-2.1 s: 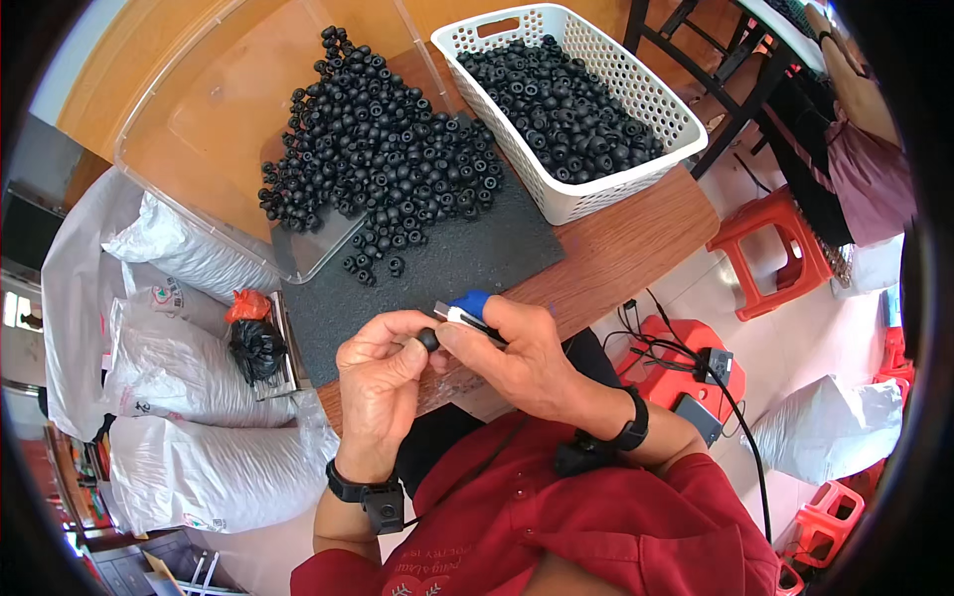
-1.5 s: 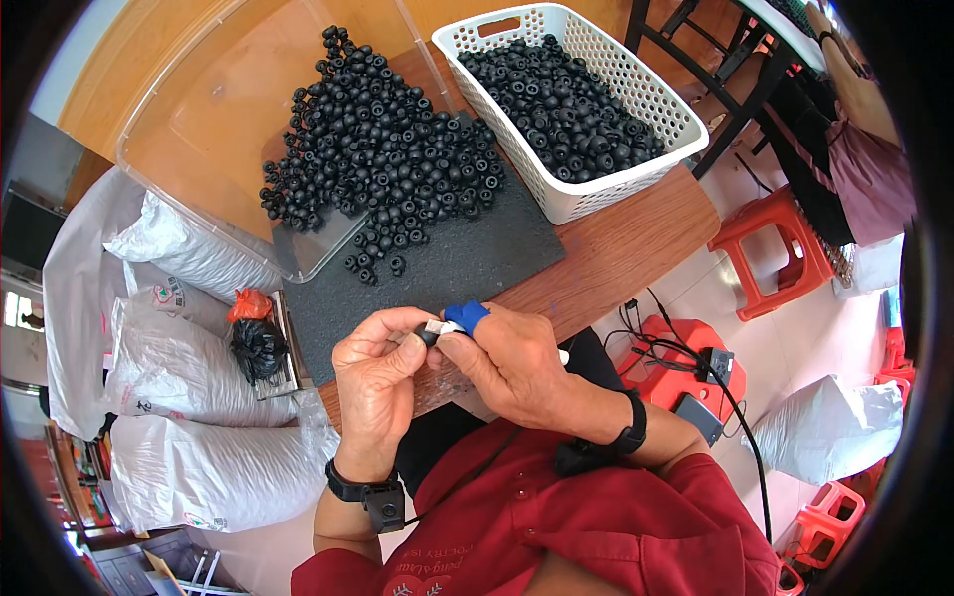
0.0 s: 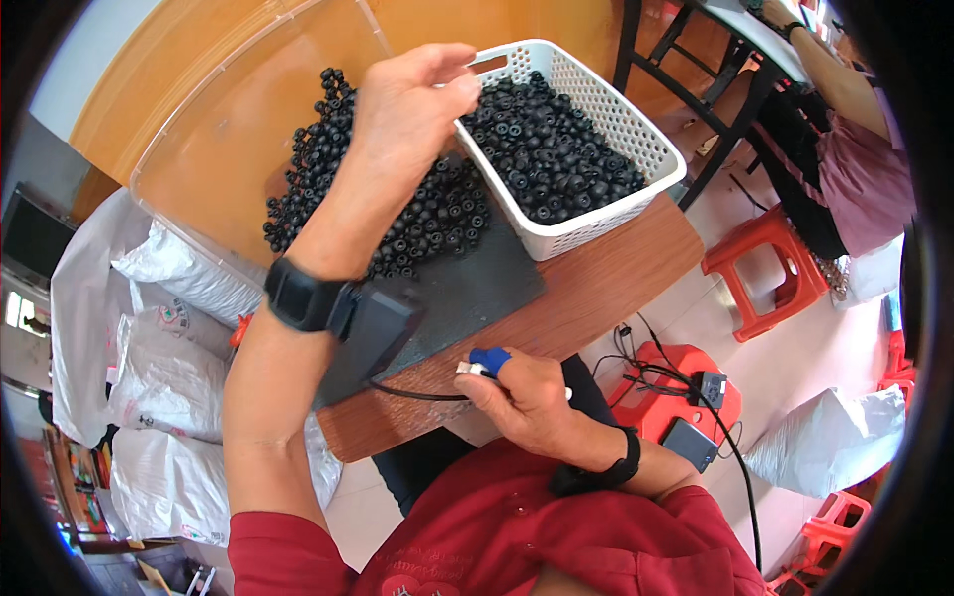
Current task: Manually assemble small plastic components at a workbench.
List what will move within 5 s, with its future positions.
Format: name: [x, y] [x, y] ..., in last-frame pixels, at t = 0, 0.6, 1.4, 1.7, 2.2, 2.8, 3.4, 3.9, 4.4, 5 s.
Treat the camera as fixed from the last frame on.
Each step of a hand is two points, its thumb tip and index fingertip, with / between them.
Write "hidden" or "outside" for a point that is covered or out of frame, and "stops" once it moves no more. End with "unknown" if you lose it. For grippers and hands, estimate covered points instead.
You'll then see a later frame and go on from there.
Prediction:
white-handled utility knife: [475, 370] [455, 378] [439, 356] [438, 355] [436, 359] [436, 375] [473, 359] [474, 360] [462, 369] [462, 346]
round black plastic cap: hidden hidden [396, 354] [405, 362] [412, 363] [415, 367] [485, 203] hidden hidden hidden
round black plastic cap: [392, 301] [392, 301] [392, 301] [392, 301] [392, 301] [392, 301] [392, 301] [392, 301] [399, 318] [409, 341]
left hand: [473, 74]/[473, 54] [380, 311]/[355, 303] [390, 354]/[400, 333] [399, 365]/[405, 341] [410, 367]/[408, 341] [408, 366]/[408, 351] [478, 202]/[476, 180] [361, 206]/[361, 185] [407, 305]/[392, 291] [400, 333]/[413, 323]
right hand: [459, 387]/[485, 383] [442, 396]/[462, 387] [433, 370]/[456, 374] [433, 369]/[456, 375] [427, 376]/[453, 378] [423, 386]/[442, 369] [461, 371]/[478, 371] [462, 374]/[476, 372] [453, 383]/[463, 375] [458, 358]/[478, 367]

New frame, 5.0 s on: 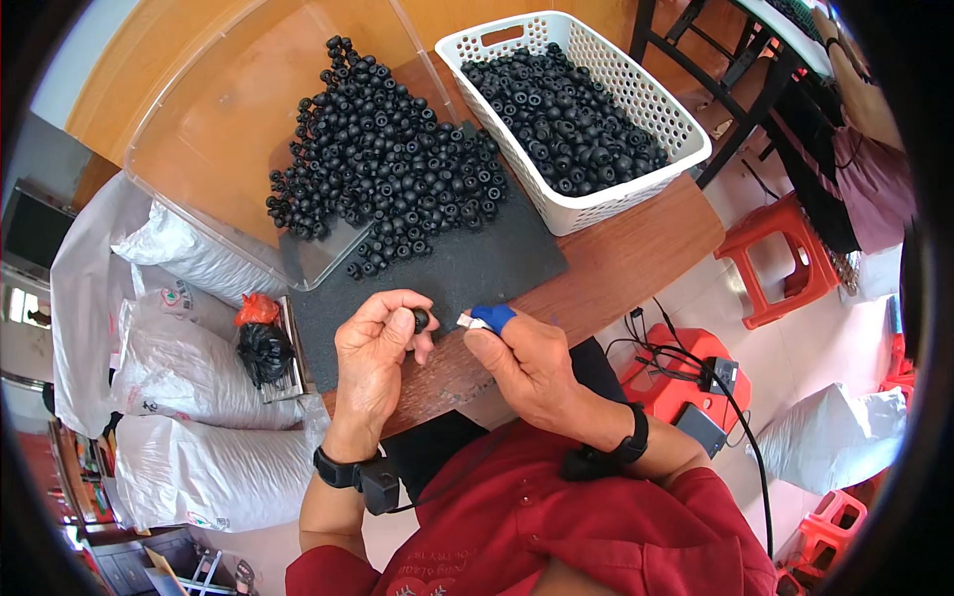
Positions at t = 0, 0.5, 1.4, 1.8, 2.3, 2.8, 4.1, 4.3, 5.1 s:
white-handled utility knife: [475, 323] [463, 327] [459, 350] [473, 330] [493, 319] [497, 320] [460, 323] [457, 328] [456, 331]
round black plastic cap: [419, 319] [435, 334] [439, 347] [440, 346] [475, 297] hidden hidden hidden hidden
round black plastic cap: [355, 271] [355, 271] [355, 271] [355, 271] [355, 271] hidden [409, 324] [429, 335] [431, 338]
left hand: [409, 310]/[423, 300] [439, 345]/[429, 309] [444, 358]/[430, 331] [443, 358]/[420, 319] [475, 305]/[461, 269] [407, 159]/[409, 129] [403, 326]/[414, 310] [420, 339]/[433, 322] [430, 343]/[432, 319]
right hand: [472, 336]/[492, 347] [460, 338]/[484, 350] [449, 362]/[483, 364] [460, 346]/[480, 351] [492, 327]/[496, 356] [503, 325]/[505, 353] [459, 334]/[473, 349] [451, 339]/[469, 352] [452, 343]/[472, 351]

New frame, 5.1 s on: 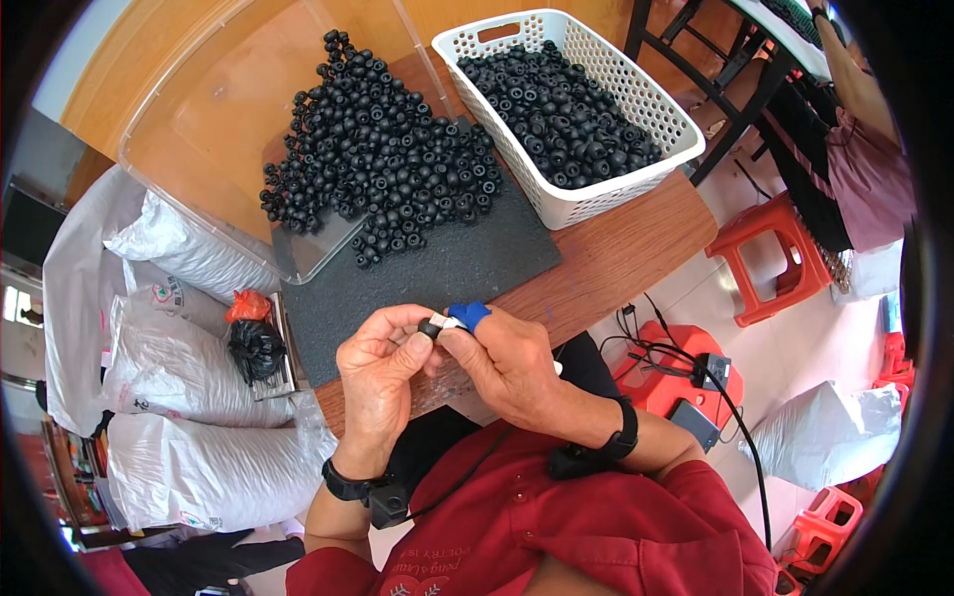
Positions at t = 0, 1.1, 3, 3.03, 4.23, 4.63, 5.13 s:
white-handled utility knife: [452, 323] [452, 343] [482, 326] [482, 326] [476, 330] [461, 324] [457, 332]
round black plastic cap: [364, 261] [364, 261] hidden hidden [372, 303] [413, 332] [433, 344]
left hand: [426, 336]/[427, 311] [431, 346]/[434, 326] [348, 261]/[347, 249] [351, 265]/[349, 251] [382, 310]/[373, 292] [413, 333]/[421, 317] [430, 354]/[435, 327]
right hand: [448, 335]/[468, 344] [440, 354]/[474, 359] [472, 338]/[477, 351] [473, 339]/[478, 352] [468, 344]/[467, 348] [460, 335]/[468, 340] [458, 339]/[479, 352]

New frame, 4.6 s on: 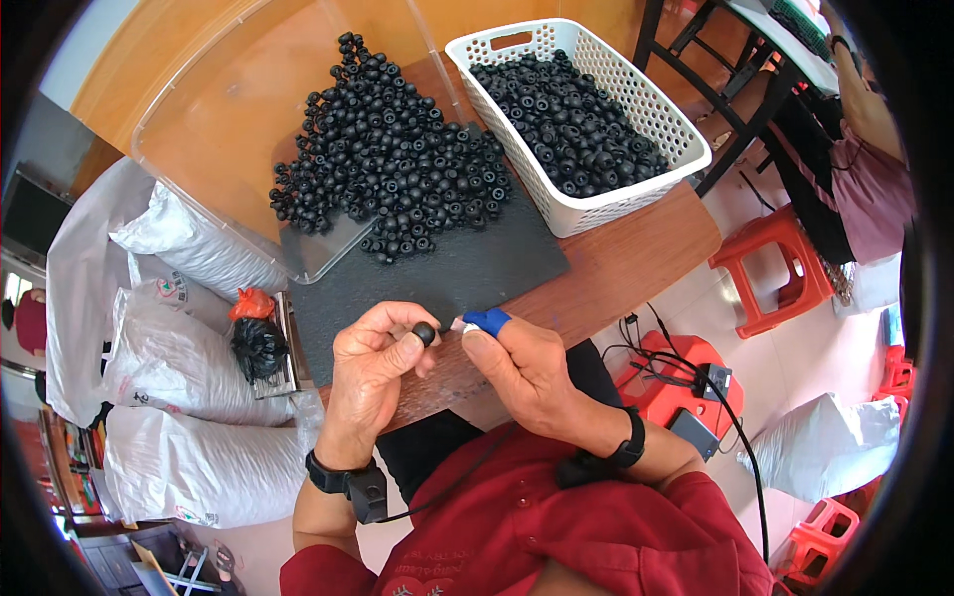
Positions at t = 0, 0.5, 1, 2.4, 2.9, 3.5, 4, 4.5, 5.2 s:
white-handled utility knife: [470, 328] [466, 335] [464, 340] [471, 346] [470, 353] [494, 327] [515, 325] [495, 333] [490, 340]
round black plastic cap: [423, 334] [442, 345] [443, 345] [449, 346] [448, 347] [462, 342] hidden hidden hidden
left hand: [422, 335]/[429, 320] [439, 356]/[444, 330] [436, 350]/[448, 331] [438, 348]/[453, 332] [438, 348]/[453, 335] [458, 343]/[469, 327] [548, 100]/[545, 90] [347, 235]/[352, 224] [364, 278]/[363, 261]
right hand: [468, 339]/[476, 344] [467, 342]/[486, 356] [462, 349]/[479, 355] [455, 363]/[475, 326] [454, 366]/[477, 360] [479, 337]/[482, 347] [502, 339]/[498, 341] [484, 346]/[490, 353] [478, 354]/[485, 360]

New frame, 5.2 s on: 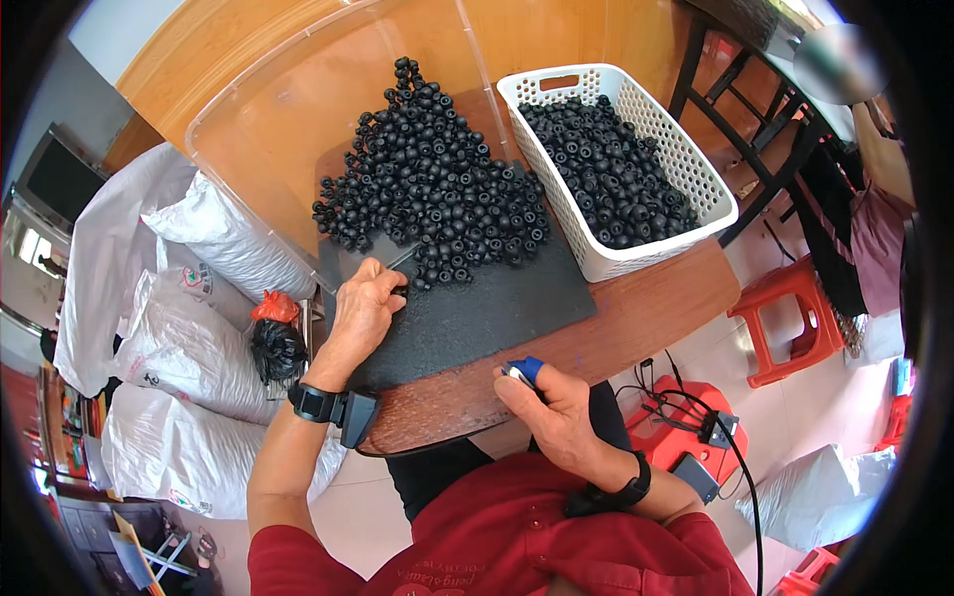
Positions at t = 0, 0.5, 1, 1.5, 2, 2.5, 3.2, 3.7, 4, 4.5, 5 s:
white-handled utility knife: [516, 372] [514, 368] [499, 359] [496, 363] [496, 371] [494, 380] [516, 358] [531, 362] [519, 363] [510, 368] [512, 365]
round black plastic cap: [400, 292] [419, 324] [468, 363] [475, 368] [478, 369] [478, 370] [487, 365] hidden hidden hidden hidden
round black plastic cap: hidden [425, 285] [425, 285] [425, 285] [425, 285] [425, 285] [425, 285] [425, 285] [425, 285] [426, 303] [427, 321]
left hand: [397, 299]/[398, 283] [425, 330]/[422, 322] [460, 362]/[476, 351] [467, 367]/[482, 353] [469, 369]/[484, 356] [468, 367]/[479, 354] [484, 364]/[491, 347] [569, 108]/[557, 89] [413, 227]/[416, 215] [424, 286]/[404, 278] [434, 332]/[427, 313]
right hand: [504, 385]/[509, 391] [504, 378]/[507, 385] [494, 370]/[510, 383] [492, 375]/[509, 388] [485, 384]/[505, 378] [485, 388]/[499, 377] [506, 370]/[505, 376] [525, 372]/[520, 379] [515, 374]/[511, 380] [503, 381]/[493, 375] [505, 376]/[502, 380]

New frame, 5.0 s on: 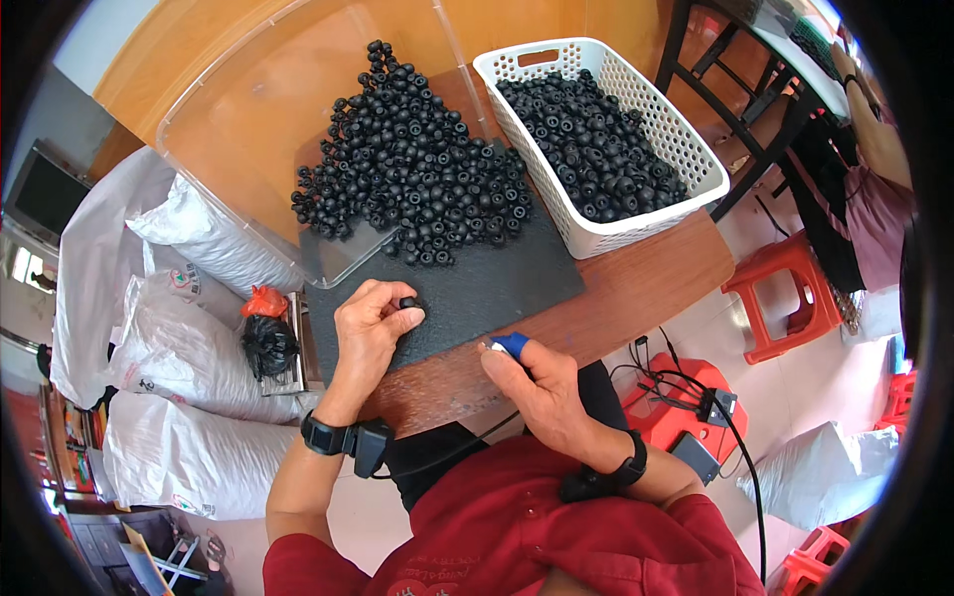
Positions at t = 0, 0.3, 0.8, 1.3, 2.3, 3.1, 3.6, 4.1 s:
white-handled utility knife: [498, 347] [486, 336] [495, 340] [489, 344] [480, 358] [497, 337] [503, 344] [505, 345]
round black plastic cap: [408, 305] [453, 344] [472, 349] [462, 351] [467, 362] [461, 357] [494, 299] hidden
left hand: [419, 316]/[410, 298] [451, 349]/[452, 329] [477, 363]/[468, 334] [453, 356]/[458, 336] [453, 362]/[464, 344] [447, 361]/[462, 346] [475, 304]/[483, 290] [419, 159]/[424, 142]
right hand: [490, 359]/[489, 363] [474, 347]/[479, 355] [484, 350]/[485, 371] [492, 351]/[492, 362] [469, 374]/[492, 369] [492, 351]/[492, 359] [493, 354]/[492, 364] [496, 357]/[498, 365]

